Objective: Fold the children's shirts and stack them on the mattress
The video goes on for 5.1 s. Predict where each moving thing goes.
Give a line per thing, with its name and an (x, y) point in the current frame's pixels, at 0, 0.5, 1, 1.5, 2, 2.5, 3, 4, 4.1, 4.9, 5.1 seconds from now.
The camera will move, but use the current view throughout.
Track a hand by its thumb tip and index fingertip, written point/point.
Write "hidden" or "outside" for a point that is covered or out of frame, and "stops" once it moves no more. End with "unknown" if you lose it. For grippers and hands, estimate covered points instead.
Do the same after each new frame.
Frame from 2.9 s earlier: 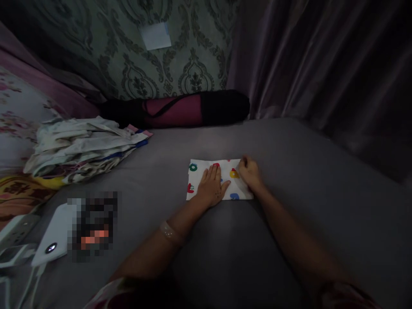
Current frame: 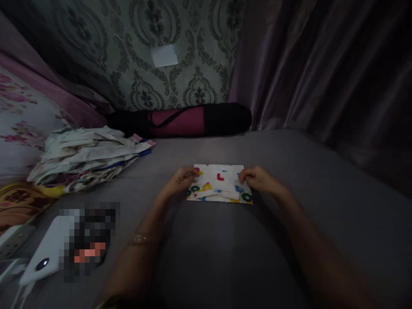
left hand: (197, 176)/(202, 176) (218, 187)/(214, 175) (209, 180)/(202, 172) (190, 170)/(192, 168) (182, 168)/(185, 167) (185, 168)/(186, 165) (211, 179)/(209, 170) (219, 174)/(216, 166) (218, 173)/(214, 165) (205, 168)/(199, 163) (205, 166)/(199, 161)
right hand: (244, 179)/(236, 180) (221, 181)/(220, 171) (232, 175)/(236, 167) (210, 177)/(213, 167) (200, 173)/(204, 165) (191, 182)/(193, 168) (214, 180)/(215, 169) (229, 174)/(233, 165) (230, 172)/(234, 164) (212, 186)/(213, 172) (206, 190)/(206, 178)

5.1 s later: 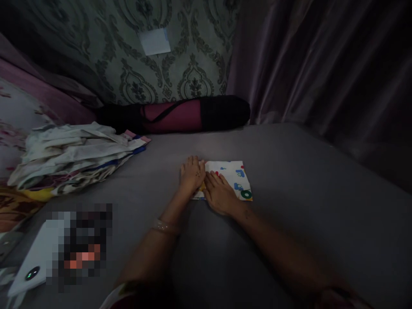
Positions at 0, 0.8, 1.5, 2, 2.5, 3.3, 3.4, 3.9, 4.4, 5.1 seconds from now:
folded shirt with colorful letter print: (220, 180) (218, 182) (220, 185) (221, 184) (225, 182) (348, 181) (353, 179) (350, 174) (349, 175) (309, 166)
left hand: (203, 163)/(197, 158) (191, 174)/(187, 172) (202, 179)/(195, 177) unknown
right hand: (205, 189)/(204, 175) (244, 175)/(244, 174) (243, 181)/(242, 178) (244, 184)/(243, 178) (246, 180)/(243, 178) (385, 177)/(366, 172) (390, 175)/(372, 170) (370, 178)/(363, 168) (363, 169)/(372, 164) (312, 170)/(314, 162)

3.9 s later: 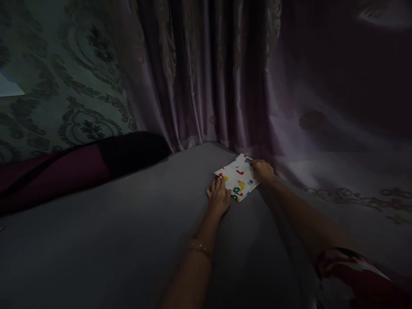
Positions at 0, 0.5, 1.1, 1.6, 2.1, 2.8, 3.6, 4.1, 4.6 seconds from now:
folded shirt with colorful letter print: (239, 177) (237, 178) (226, 200) stops
left hand: (229, 190)/(225, 177) (232, 192)/(226, 183) (218, 195)/(220, 186) (164, 232)/(163, 214) outside/(5, 274) unknown
right hand: (254, 171)/(250, 165) (249, 167)/(251, 161) (223, 180)/(225, 171) (226, 177)/(225, 177) (201, 194)/(199, 191) (185, 214)/(179, 212) (184, 213)/(179, 210) (182, 213)/(179, 209) (150, 209)/(153, 208)

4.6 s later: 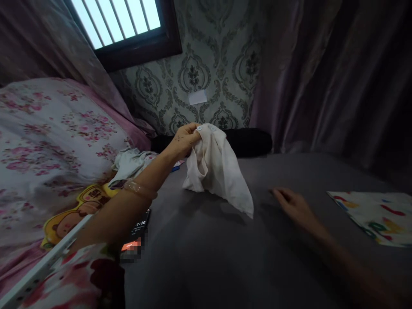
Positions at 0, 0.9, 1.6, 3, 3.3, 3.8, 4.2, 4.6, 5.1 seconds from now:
white long-sleeved child's shirt: (216, 167) (257, 208) (260, 203) (244, 186) (236, 163) (242, 155) (242, 161) (243, 177) (246, 151)
left hand: (208, 130)/(204, 133) (254, 189)/(255, 186) (252, 188)/(249, 190) (212, 155)/(211, 156) (202, 121)/(203, 125) (210, 121)/(211, 128) (217, 129)/(215, 133) (217, 128)/(215, 133) (211, 114)/(213, 117)

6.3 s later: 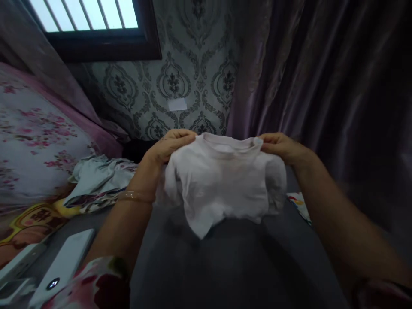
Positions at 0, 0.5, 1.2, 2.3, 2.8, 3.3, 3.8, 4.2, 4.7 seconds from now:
white long-sleeved child's shirt: (225, 180) (224, 169) (234, 171) (220, 244) (219, 236) (216, 223) (218, 220) stops
left hand: (199, 140)/(200, 145) (199, 137)/(199, 141) (196, 122)/(193, 120) (195, 187)/(193, 189) (196, 185)/(195, 188) (197, 180)/(195, 181) (234, 186)/(236, 183) (237, 190)/(235, 182) (237, 189)/(234, 182)
right hand: (250, 145)/(248, 146) (251, 136)/(250, 138) (270, 123)/(271, 119) (234, 189)/(235, 190) (230, 188)/(232, 189) (228, 181)/(232, 183) (236, 175)/(237, 185) (250, 190)/(256, 195) (282, 183)/(283, 188)

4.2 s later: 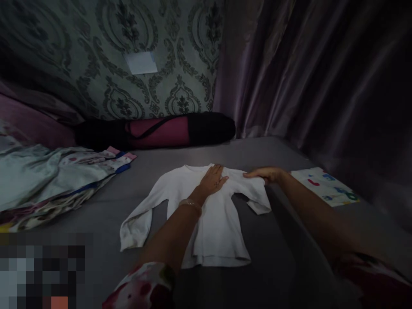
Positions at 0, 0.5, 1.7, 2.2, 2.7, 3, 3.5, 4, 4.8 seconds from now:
white long-sleeved child's shirt: (207, 215) (208, 213) (205, 213) (205, 213) (203, 211) (204, 209) (206, 203) (205, 206) (200, 212)
left hand: (227, 177)/(224, 167) (227, 176)/(223, 167) (232, 187)/(228, 171) (208, 185)/(206, 171) (133, 221)/(120, 235) (131, 223)/(128, 223) (97, 212)/(105, 208) (105, 203)/(102, 205) (162, 272)/(158, 251)
right hand: (242, 176)/(248, 182) (278, 167)/(278, 173) (252, 184)/(256, 176) unknown

